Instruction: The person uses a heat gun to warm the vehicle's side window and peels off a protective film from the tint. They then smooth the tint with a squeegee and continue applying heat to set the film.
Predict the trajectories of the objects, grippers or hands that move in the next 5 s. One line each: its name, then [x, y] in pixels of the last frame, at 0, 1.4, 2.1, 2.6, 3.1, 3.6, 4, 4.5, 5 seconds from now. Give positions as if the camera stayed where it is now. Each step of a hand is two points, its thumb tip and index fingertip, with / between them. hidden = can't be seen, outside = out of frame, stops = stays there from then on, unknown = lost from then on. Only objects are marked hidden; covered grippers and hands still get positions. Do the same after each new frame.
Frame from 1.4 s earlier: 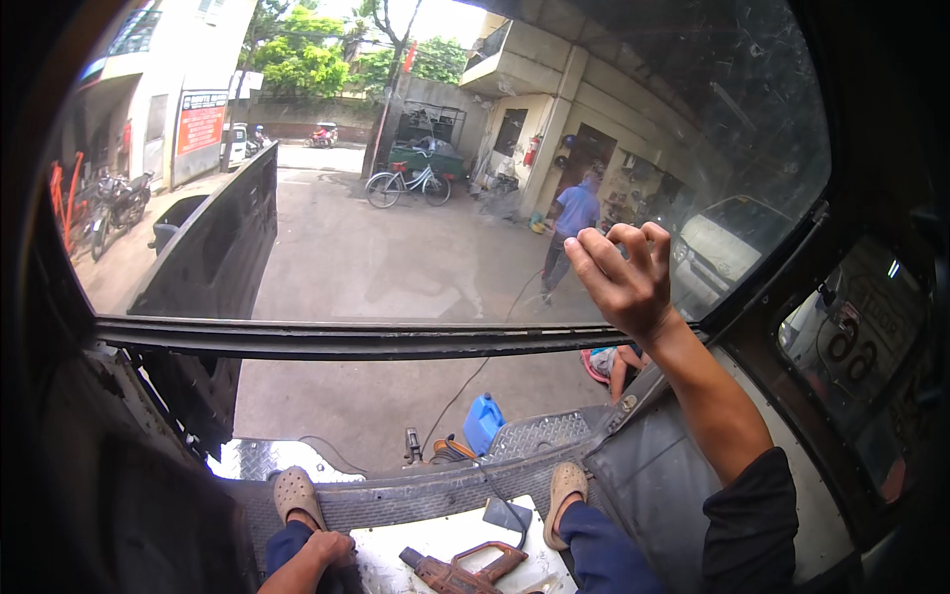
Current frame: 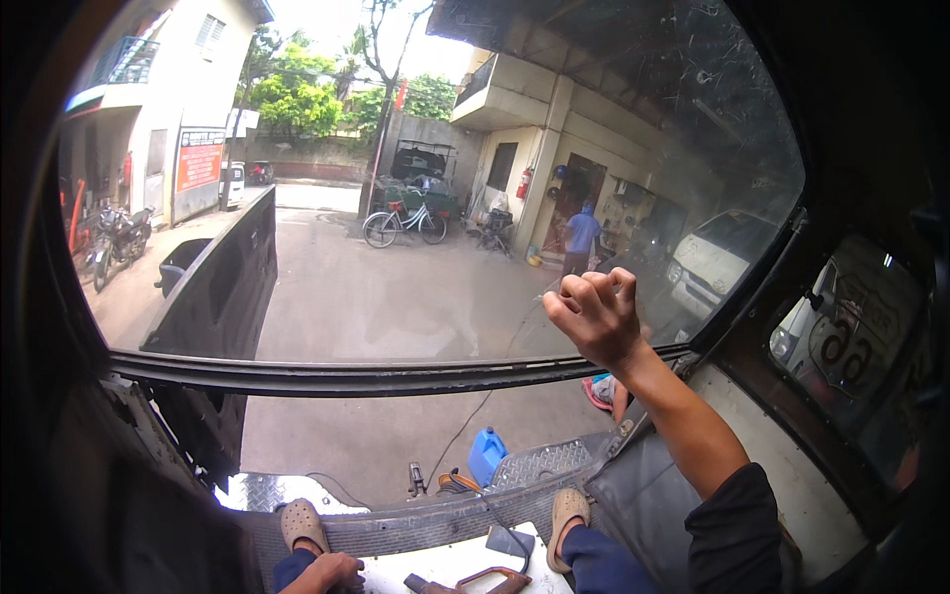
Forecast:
large piece of clear film: [546, 315] [570, 330] [576, 331] [586, 340] [581, 316] stops
left hand: [367, 578]/[364, 567] [553, 333]/[557, 316] [574, 344]/[575, 338] [582, 353]/[585, 343] [579, 354]/[586, 345] [580, 358]/[585, 347] stops
right hand: [565, 298]/[555, 301] [583, 342]/[580, 331] [581, 313]/[583, 335] [590, 322]/[595, 344] [591, 287]/[593, 315] [594, 291]/[592, 322] stops

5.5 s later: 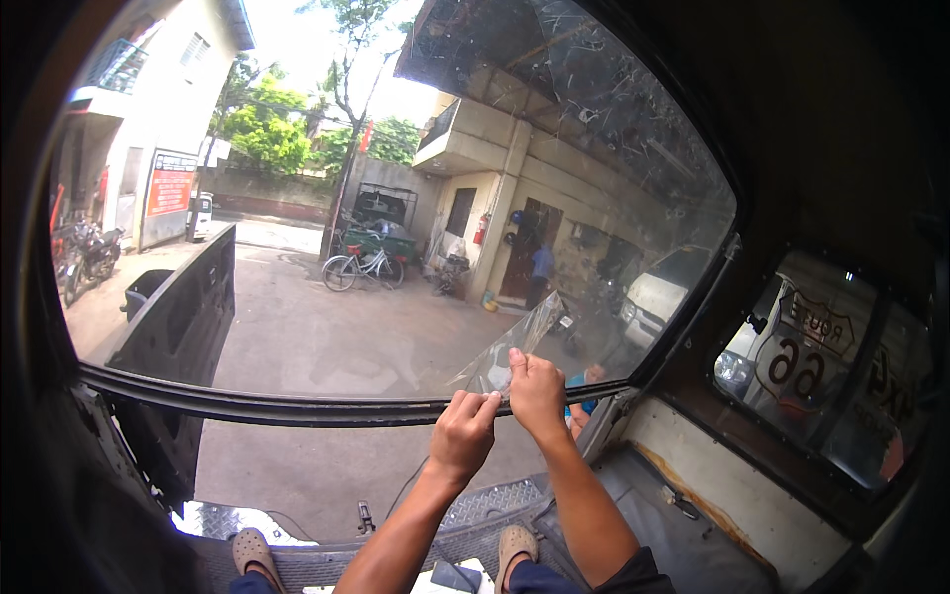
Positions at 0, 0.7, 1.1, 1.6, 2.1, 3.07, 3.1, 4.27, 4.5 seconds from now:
large piece of clear film: [508, 350] [514, 356] [519, 360] [518, 366] [514, 380] [486, 390] [485, 389] [491, 391] [497, 391]
left hand: [490, 404]/[495, 396] [491, 411]/[497, 399] [493, 420]/[498, 405] [496, 426]/[502, 411] [489, 436]/[497, 423] [488, 447]/[494, 435] [486, 447]/[489, 435] [450, 404]/[465, 406] [459, 414]/[475, 414]
right hand: [514, 348]/[515, 375] [547, 317]/[543, 340] [558, 337]/[549, 357] [538, 338]/[537, 364] [547, 365]/[543, 386] [489, 375]/[491, 393] [488, 375]/[491, 393] [496, 389]/[500, 405] [501, 392]/[507, 406]

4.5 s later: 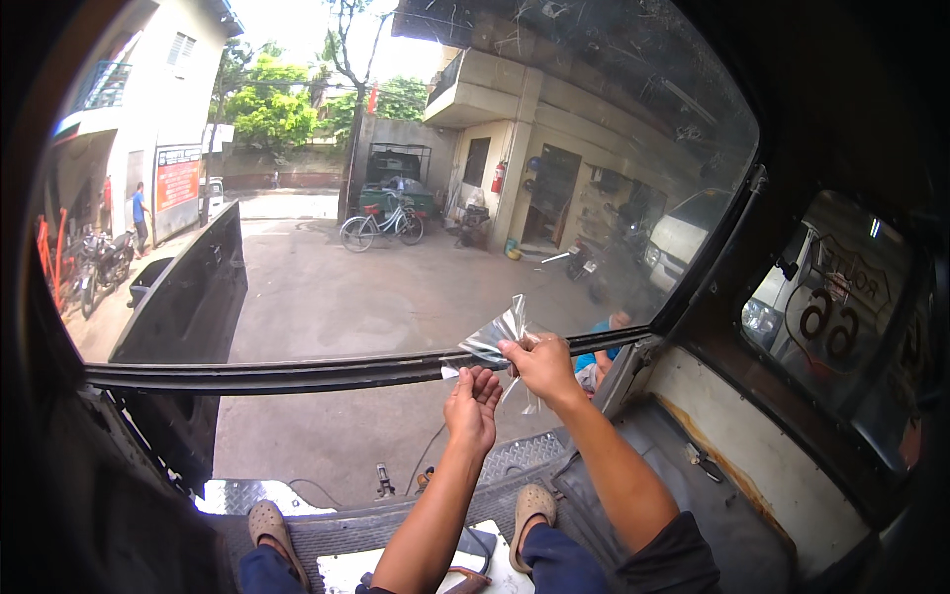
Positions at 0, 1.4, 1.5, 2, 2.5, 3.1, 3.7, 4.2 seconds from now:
large piece of clear film: [499, 342] [520, 361] [520, 360] [530, 366] [544, 367] [536, 357] [545, 354] [554, 350]
left hand: [460, 369]/[478, 368] [483, 348]/[499, 352] [489, 351]/[502, 355] [503, 362]/[512, 365] [518, 372]/[529, 375] [544, 371]/[557, 372] [530, 359]/[552, 364] [543, 362]/[559, 363]
right hand: [502, 343]/[510, 359] [536, 358]/[544, 368] [538, 359]/[546, 371] [550, 367]/[557, 380] [553, 371]/[571, 377] [526, 350]/[549, 354] [539, 354]/[551, 361] [554, 354]/[565, 365]

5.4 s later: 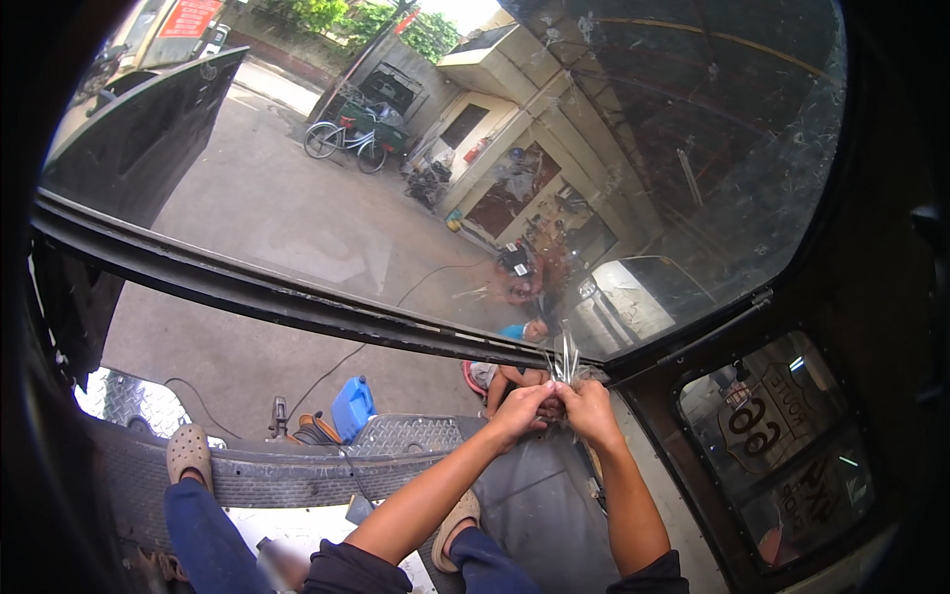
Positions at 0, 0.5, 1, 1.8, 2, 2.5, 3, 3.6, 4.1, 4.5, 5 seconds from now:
large piece of clear film: [561, 370] [556, 411] [559, 429] [458, 443] [466, 471] [464, 482] [471, 490] [473, 488] [477, 490] [475, 494] [475, 498]
narrow strip of clear film: hidden hidden hidden [552, 349] [558, 352] [566, 362] [573, 374] [584, 371] [591, 389] [595, 398] [605, 405]
left hand: [549, 382]/[562, 394] [549, 390]/[560, 405] [558, 411]/[561, 400] [465, 432]/[459, 425] [464, 445]/[466, 433] [458, 453]/[463, 436] [467, 458]/[471, 441] [467, 458]/[473, 441] [469, 460]/[474, 444] [469, 463]/[474, 447] [470, 468]/[477, 452]
right hand: [557, 385]/[559, 389] [559, 420]/[563, 433] [539, 448]/[553, 438] [542, 345]/[550, 351] [549, 349]/[556, 356] [557, 361]/[563, 369] [568, 377]/[573, 384] [578, 390]/[583, 397] [588, 410]/[592, 417] [595, 420]/[598, 427] [606, 436]/[610, 442]

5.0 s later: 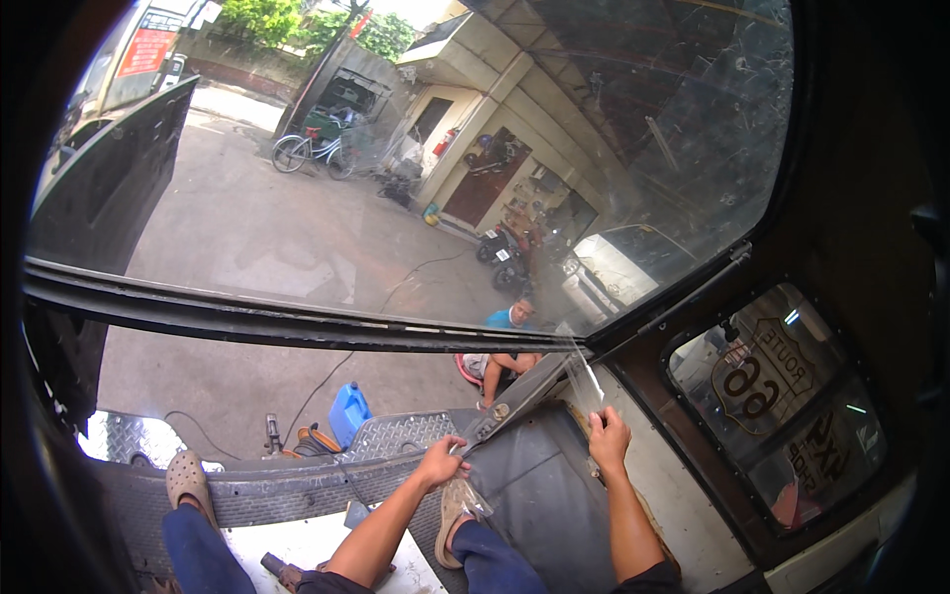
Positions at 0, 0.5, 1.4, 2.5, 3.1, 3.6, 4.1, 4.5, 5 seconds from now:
large piece of clear film: [468, 492] [467, 493] [466, 497] [452, 498] [470, 509] [505, 556] [384, 512] [363, 507] [363, 517]
narrow strip of clear film: [588, 382] [595, 383] [607, 390] [629, 411] [660, 511] [557, 525] hidden hidden hidden
left hand: [459, 461]/[464, 445] [459, 463]/[464, 447] [458, 463]/[463, 447] [448, 465]/[452, 449] [465, 478]/[470, 465] [539, 534]/[543, 519] [421, 473]/[418, 464] [379, 478]/[373, 477] [379, 497]/[382, 489]
right hand: [593, 414]/[598, 419] [602, 425]/[607, 431] [619, 438]/[623, 442] [643, 458]/[645, 463] [662, 514]/[664, 517] [557, 521]/[557, 520] [579, 355]/[582, 357] [582, 336]/[587, 336] [585, 336]/[588, 337]

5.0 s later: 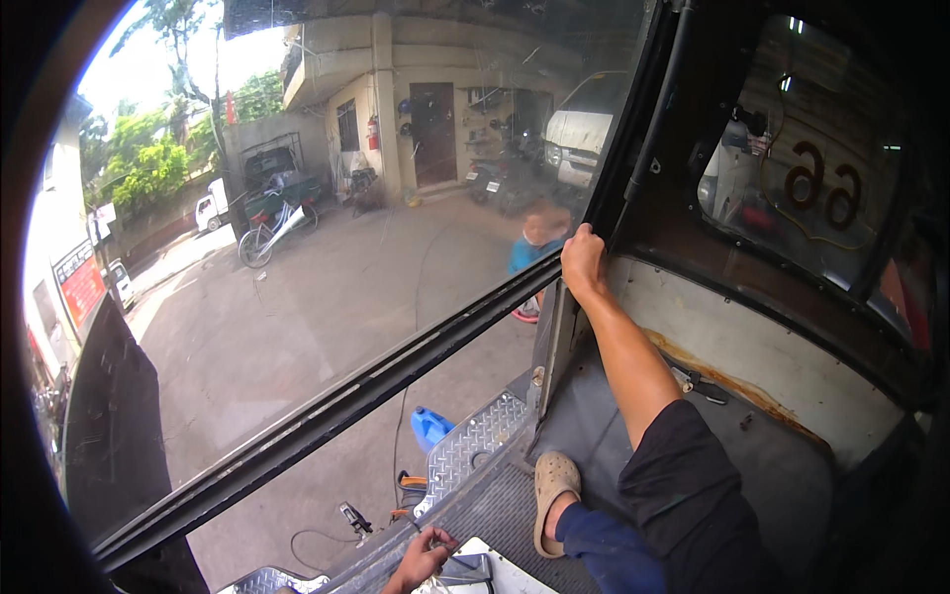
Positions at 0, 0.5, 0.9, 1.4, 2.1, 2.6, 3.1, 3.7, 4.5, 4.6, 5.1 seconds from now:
left hand: [447, 552]/[448, 542] [454, 549]/[453, 541] [457, 549]/[457, 542] [471, 552]/[478, 553] [483, 554]/[465, 530] [531, 567]/[512, 533] outside unknown
right hand: [574, 238]/[579, 237] [582, 230]/[586, 226] [587, 245]/[590, 245] [620, 466]/[629, 459] [513, 565]/[489, 545] [537, 581]/[517, 545] outside/[477, 587] outside outside outside outside

